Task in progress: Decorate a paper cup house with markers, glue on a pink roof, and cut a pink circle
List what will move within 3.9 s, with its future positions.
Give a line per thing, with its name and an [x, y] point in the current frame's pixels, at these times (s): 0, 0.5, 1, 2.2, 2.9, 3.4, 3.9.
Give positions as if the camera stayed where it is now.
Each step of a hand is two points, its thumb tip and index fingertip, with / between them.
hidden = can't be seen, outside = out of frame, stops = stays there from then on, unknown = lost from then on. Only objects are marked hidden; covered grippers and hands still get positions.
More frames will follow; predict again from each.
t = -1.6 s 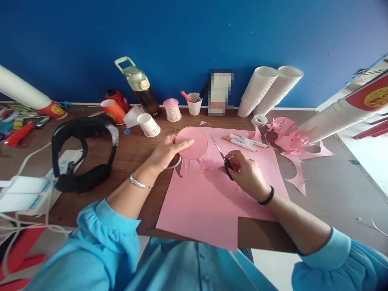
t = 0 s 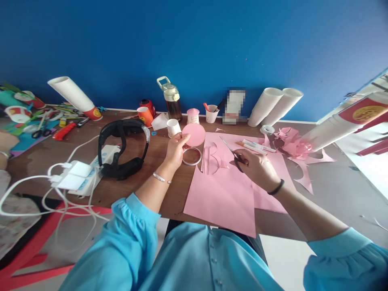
pink paper circle: [193, 135] [203, 151] [208, 158] [205, 153] [199, 145] [200, 149] [198, 146]
black-handled scissors: [234, 154] [233, 159] [233, 167] [242, 156] [263, 149] [238, 174] [213, 221]
pink paper sheet with cutouts: [222, 190] [222, 190] [222, 190] [222, 190] [222, 190] [222, 190] [222, 182]
pink paper scrap: [222, 157] [222, 157] [223, 161] [253, 163] hidden hidden hidden
left hand: [192, 135]/[189, 137] [205, 145]/[203, 145] [212, 151]/[209, 154] [207, 144]/[206, 146] [200, 138]/[199, 140] [204, 142]/[202, 143] [201, 141]/[198, 143]
right hand: [236, 160]/[234, 155] [231, 164]/[228, 158] [235, 172]/[226, 164] [243, 162]/[244, 155] [264, 158]/[262, 149] [249, 184]/[244, 176] [225, 220]/[216, 214]

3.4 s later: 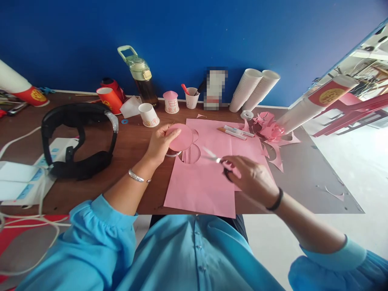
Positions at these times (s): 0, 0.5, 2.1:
black-handled scissors: [220, 161] [195, 210] [284, 159]
pink paper sheet with cutouts: [203, 174] [204, 170] [227, 156]
right hand: [230, 170]/[225, 162] [207, 207]/[198, 203] [298, 147]/[296, 148]

